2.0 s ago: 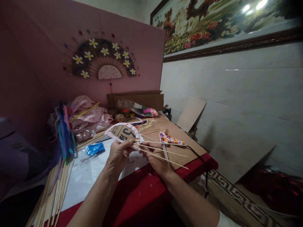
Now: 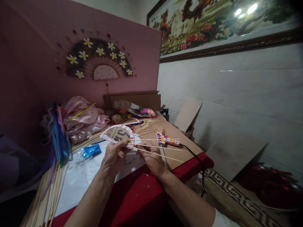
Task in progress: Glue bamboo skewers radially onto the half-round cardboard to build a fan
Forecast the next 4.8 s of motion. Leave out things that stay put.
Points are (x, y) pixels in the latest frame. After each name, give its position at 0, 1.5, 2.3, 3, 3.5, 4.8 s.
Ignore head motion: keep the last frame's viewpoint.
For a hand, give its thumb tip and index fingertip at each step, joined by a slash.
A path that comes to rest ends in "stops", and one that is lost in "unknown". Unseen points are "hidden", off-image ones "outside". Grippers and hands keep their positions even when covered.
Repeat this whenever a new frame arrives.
half-round cardboard fan base with skewers: (119, 134) (119, 134) (113, 133) (112, 132) (118, 133) (129, 137)
colorful patterned hot glue gun: (167, 139) (167, 139) (167, 139) (165, 138) (176, 122) (155, 139)
left hand: (128, 141)/(124, 136) (128, 140)/(125, 137) (123, 138)/(118, 134) (122, 139)/(119, 135) (129, 141)/(126, 136) (135, 142)/(138, 144)
right hand: (137, 145)/(136, 149) (136, 146)/(135, 150) (139, 144)/(138, 146) (171, 144)/(163, 135) (173, 126)/(173, 128) (158, 153)/(159, 154)

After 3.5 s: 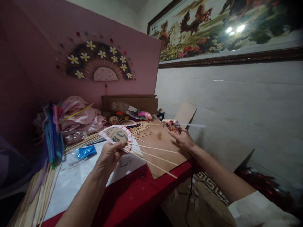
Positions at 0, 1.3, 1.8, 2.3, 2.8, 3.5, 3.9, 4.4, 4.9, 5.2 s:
half-round cardboard fan base with skewers: (117, 135) (128, 139) stops
colorful patterned hot glue gun: (172, 126) (153, 141) (154, 142) (154, 141) (153, 142) (155, 140) (156, 143) stops
left hand: (127, 142)/(124, 138) (133, 144)/(136, 146) stops
right hand: (170, 130)/(170, 132) (155, 155)/(156, 156) (156, 154)/(158, 151) (154, 153)/(152, 154) (153, 155)/(156, 157) (155, 152)/(159, 154) (155, 156)/(159, 157) (154, 156)/(162, 157) (154, 156)/(158, 158) (154, 156)/(157, 157)

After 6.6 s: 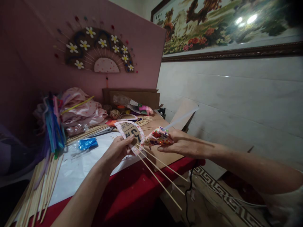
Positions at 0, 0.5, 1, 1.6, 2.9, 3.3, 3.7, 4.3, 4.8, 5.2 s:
half-round cardboard fan base with skewers: (131, 133) (131, 133) (131, 133) (130, 132) (130, 132) (130, 132) (130, 133) (130, 132) (129, 133) (118, 129)
colorful patterned hot glue gun: (159, 137) (160, 137) (160, 135) (161, 132) (155, 135) (156, 136) (157, 135) (159, 132) (163, 125) (160, 136)
left hand: (136, 136)/(138, 137) (137, 137)/(138, 136) (137, 137)/(138, 137) (136, 136)/(137, 137) (137, 137)/(138, 138) (137, 137)/(138, 139) (136, 137)/(138, 139) (137, 137)/(138, 139) (135, 136)/(136, 138) (120, 130)/(123, 129)
right hand: (156, 150)/(151, 149) (157, 148)/(153, 147) (157, 147)/(154, 146) (159, 143)/(163, 144) (154, 147)/(158, 149) (153, 147)/(161, 149) (155, 146)/(162, 147) (158, 142)/(164, 145) (162, 134)/(159, 130) (165, 139)/(160, 132)

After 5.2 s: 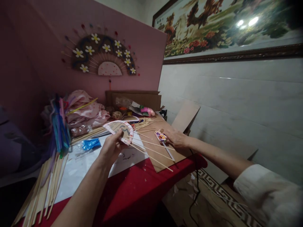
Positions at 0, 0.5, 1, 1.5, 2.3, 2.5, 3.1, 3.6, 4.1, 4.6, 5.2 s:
half-round cardboard fan base with skewers: (120, 130) (107, 126) (103, 126) (107, 125) (112, 126) stops
bamboo skewer: hidden hidden (138, 126) (143, 134) (145, 132) (146, 132) (147, 131) (147, 130) (148, 132) (148, 132) (147, 129)
left hand: (123, 131)/(126, 130) (105, 126)/(107, 121) (101, 127)/(104, 122) (111, 127)/(111, 123) (118, 128)/(119, 126) (118, 128)/(119, 127) (122, 130)/(121, 128) (123, 131)/(122, 129) (124, 133)/(122, 130) (124, 133)/(121, 129) (123, 132)/(118, 128)

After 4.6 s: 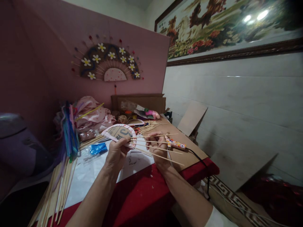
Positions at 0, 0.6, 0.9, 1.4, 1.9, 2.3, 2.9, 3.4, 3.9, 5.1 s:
half-round cardboard fan base with skewers: (120, 133) (120, 132) (121, 132) (120, 131) (114, 132) (115, 133) (114, 133) (115, 132) (113, 131) (107, 132)
bamboo skewer: (154, 136) (153, 133) (154, 133) (153, 132) (148, 134) (149, 135) (148, 135) (148, 135) (147, 132) (142, 135)
left hand: (130, 138)/(127, 134) (129, 137)/(124, 132) (130, 137)/(125, 131) (128, 137)/(124, 131) (124, 136)/(120, 132) (126, 136)/(121, 134) (125, 136)/(121, 134) (124, 136)/(120, 132) (123, 135)/(119, 131) (120, 133)/(113, 131)
right hand: (151, 135)/(152, 136) (146, 136)/(146, 136) (145, 137)/(145, 137) (144, 138)/(143, 138) (145, 141)/(142, 140) (145, 141)/(143, 141) (144, 141)/(143, 141) (143, 140)/(141, 139) (146, 137)/(143, 138) (141, 141)/(139, 144)

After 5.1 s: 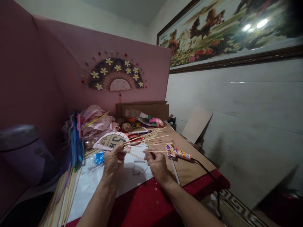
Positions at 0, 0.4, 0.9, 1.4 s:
half-round cardboard fan base with skewers: (112, 141) (118, 140) (123, 141) (124, 141)
bamboo skewer: (147, 144) (152, 144) (158, 142) (159, 145)
left hand: (125, 142)/(118, 140) (128, 144)/(122, 141) (132, 145)/(128, 142) (133, 146)/(130, 141)

